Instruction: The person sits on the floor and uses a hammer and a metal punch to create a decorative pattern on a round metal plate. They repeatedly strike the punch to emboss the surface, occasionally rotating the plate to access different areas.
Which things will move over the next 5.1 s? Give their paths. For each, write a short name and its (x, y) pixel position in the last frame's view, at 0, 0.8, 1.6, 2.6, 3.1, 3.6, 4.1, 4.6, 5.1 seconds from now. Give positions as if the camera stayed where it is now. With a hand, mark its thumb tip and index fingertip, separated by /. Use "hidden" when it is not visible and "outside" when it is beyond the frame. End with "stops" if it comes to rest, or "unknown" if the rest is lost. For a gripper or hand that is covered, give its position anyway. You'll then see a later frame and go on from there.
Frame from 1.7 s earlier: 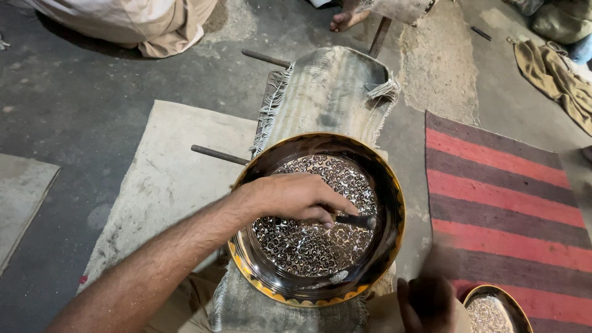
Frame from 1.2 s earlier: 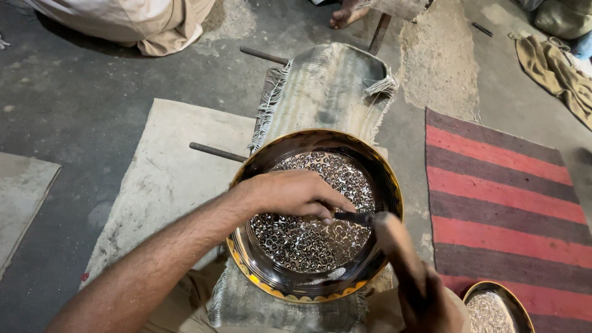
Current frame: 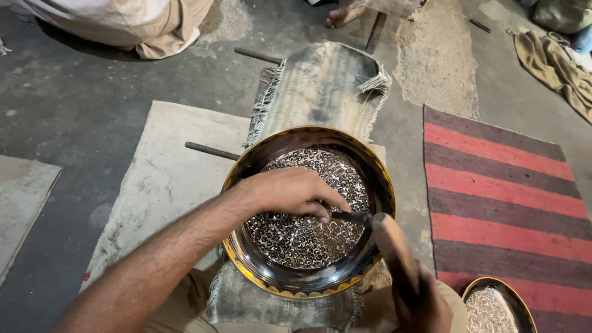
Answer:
round dark patterned plate with yellow rim: (309, 213) (309, 213) (309, 213) (309, 213) (309, 213) (309, 213) (309, 213) (342, 261) (365, 298)
wooden mallet stick: (398, 259) (433, 283) (461, 278) (413, 252) (460, 269) (422, 260) (417, 258) (478, 240) (496, 313)
thick dark metal punch: (350, 217) (376, 241) (396, 225) (375, 217) (375, 221) (365, 215) (369, 222) (372, 249) (417, 313)
left hand: (328, 223)/(350, 213) (357, 251)/(378, 232) (377, 239)/(398, 219) (359, 227)/(379, 213) (356, 229)/(375, 219) (346, 226)/(366, 213) (347, 228)/(368, 217) (369, 279)/(370, 237) outside/(422, 301)
right hand: (394, 282)/(416, 263) (404, 323)/(435, 294) (438, 295)/(469, 283) (417, 284)/(442, 272) (415, 288)/(440, 276) (414, 286)/(435, 271) (409, 283)/(436, 266) (442, 276)/(467, 259) outside/(525, 328)

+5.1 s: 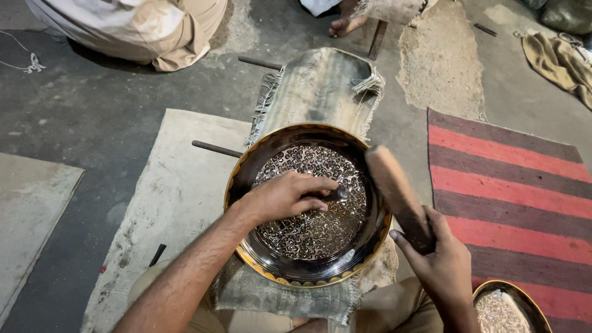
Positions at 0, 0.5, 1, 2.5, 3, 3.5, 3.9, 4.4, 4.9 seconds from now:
wooden mallet stick: (401, 200) (434, 217) (450, 228) (426, 211) (427, 214) (405, 223) (426, 222) (412, 249) (411, 237)
thick dark metal punch: (333, 194) (359, 205) (361, 203) (349, 199) (346, 201) (339, 201) (339, 203) (309, 214) (325, 233)
left hand: (326, 209)/(339, 187) (349, 223)/(363, 195) (351, 225)/(365, 194) (337, 221)/(349, 192) (334, 222)/(348, 194) (324, 222)/(339, 194) (323, 222)/(340, 197) (321, 232)/(314, 208) (329, 245)/(327, 218)
right hand: (395, 236)/(424, 210) (429, 266)/(462, 224) (438, 274)/(457, 236) (420, 248)/(438, 224) (421, 252)/(436, 227) (432, 264)/(443, 231) (418, 255)/(437, 232) (441, 290)/(450, 252) (459, 268)/(457, 224)

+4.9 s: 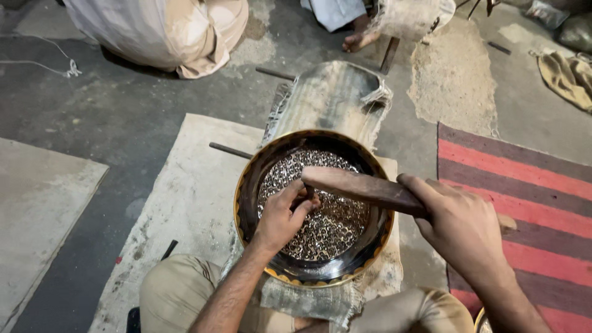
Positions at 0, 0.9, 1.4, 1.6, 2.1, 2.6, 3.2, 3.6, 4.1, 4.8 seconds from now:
round dark patterned plate with yellow rim: (314, 208) (326, 205) (320, 210) (319, 212) (321, 222) (321, 210) stops
wooden mallet stick: (375, 191) (427, 185) (414, 203) (419, 211) (419, 251) (415, 223) (399, 224) (378, 207) (369, 195) (372, 202)
thick dark metal punch: (309, 191) (250, 192) (232, 247) (240, 262) (241, 300) (274, 233) (298, 220) stops
left hand: (312, 201)/(311, 179) (267, 207)/(260, 194) (249, 247)/(241, 229) (253, 264)/(241, 239) (254, 304)/(244, 281) (283, 252)/(283, 235) (304, 233)/(298, 208) stops
right hand: (410, 214)/(409, 180) (426, 221)/(436, 197) (411, 241)/(424, 220) (406, 250)/(420, 230) (400, 295)/(423, 271) (397, 259)/(420, 234) (415, 259)/(422, 222) (424, 229)/(411, 192) (414, 221)/(398, 173) (423, 226)/(397, 181)

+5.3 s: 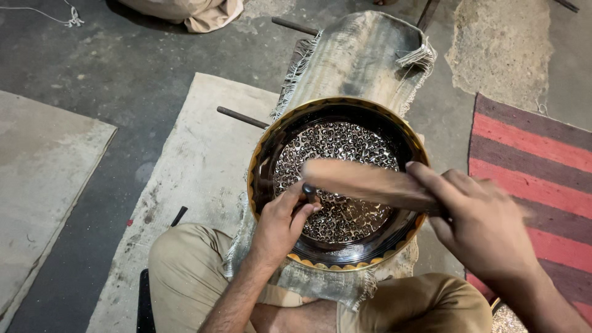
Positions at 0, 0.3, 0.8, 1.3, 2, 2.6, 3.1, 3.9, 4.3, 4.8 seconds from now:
round dark patterned plate with yellow rim: (338, 184) (338, 184) (338, 184) (338, 184) (338, 184) (338, 184) (338, 184) (338, 184) (338, 217) (571, 210)
wooden mallet stick: (384, 187) (389, 191) (395, 190) (390, 180) (460, 263) hidden hidden hidden hidden hidden
thick dark metal punch: (309, 193) (310, 194) (313, 192) (313, 189) (190, 211) (229, 215) (237, 215) (235, 249) (238, 233) (368, 178)
cloth-covered work stand: (339, 143) (339, 143) (339, 143) (339, 143) (339, 143) (330, 151) (332, 153) (337, 180) stops
left hand: (315, 206)/(308, 180) (316, 206)/(309, 176) (317, 205)/(313, 178) (315, 202)/(313, 175) (216, 220)/(200, 205) (238, 220)/(239, 205) (249, 223)/(253, 209) (251, 250)/(243, 231) (257, 236)/(256, 228) (364, 185)/(378, 144)
right hand: (430, 212)/(414, 165) (431, 217)/(415, 169) (445, 214)/(431, 164) (438, 206)/(426, 161) (441, 272)/(474, 247) (373, 317)/(392, 280) (348, 293)/(370, 258) (386, 293)/(399, 259) (424, 245)/(408, 224) outside

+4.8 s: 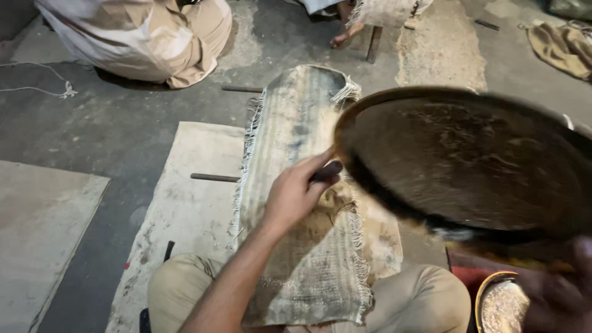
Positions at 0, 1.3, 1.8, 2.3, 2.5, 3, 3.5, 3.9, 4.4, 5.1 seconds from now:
round dark patterned plate with yellow rim: (472, 171) (302, 211) (312, 222) stops
thick dark metal punch: (325, 173) (214, 201) (197, 228) outside outside outside hidden hidden hidden outside
thin dark metal punch with pale tip: (168, 251) (168, 251) (168, 251) (168, 251) (168, 251) (168, 251) (168, 251) (166, 247) (147, 280) (200, 282)
left hand: (323, 179)/(327, 146) (227, 191)/(227, 185) (214, 223)/(208, 205) (104, 325)/(103, 318) outside outside (176, 255)/(166, 245) (173, 242)/(166, 232) (136, 285)/(137, 270) (214, 302)/(205, 272)
right hand: (536, 262)/(538, 228) (370, 179)/(363, 166) (381, 218)/(390, 193) (398, 300)/(402, 278) (371, 304)/(376, 281) (359, 317)/(357, 307) (357, 325)/(361, 307) outside/(362, 314) outside/(271, 301) outside

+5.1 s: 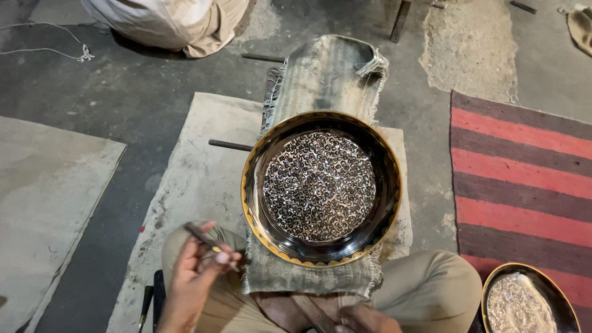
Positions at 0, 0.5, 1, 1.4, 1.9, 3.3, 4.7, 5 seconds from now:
wooden mallet stick: (316, 316) (371, 324) (432, 279) (401, 204) (374, 201) (401, 226) (393, 304) (406, 305)
thin dark metal punch with pale tip: (208, 242) (314, 218) (326, 223) (326, 221) (310, 219) (328, 220) (345, 261) (327, 242)
left hand: (222, 255)/(214, 228) (322, 237)/(317, 212) (328, 239)/(327, 211) (328, 236)/(326, 208) (321, 233)/(309, 212) (330, 239)/(330, 211) (325, 264)/(349, 255) (328, 258)/(351, 239)
right hand: (340, 317)/(342, 297) (363, 314)/(369, 290) (402, 304)/(413, 275) (400, 250)/(408, 207) (412, 228)/(395, 187) (406, 260)/(415, 218) (403, 318)/(417, 287) (390, 332)/(409, 299)

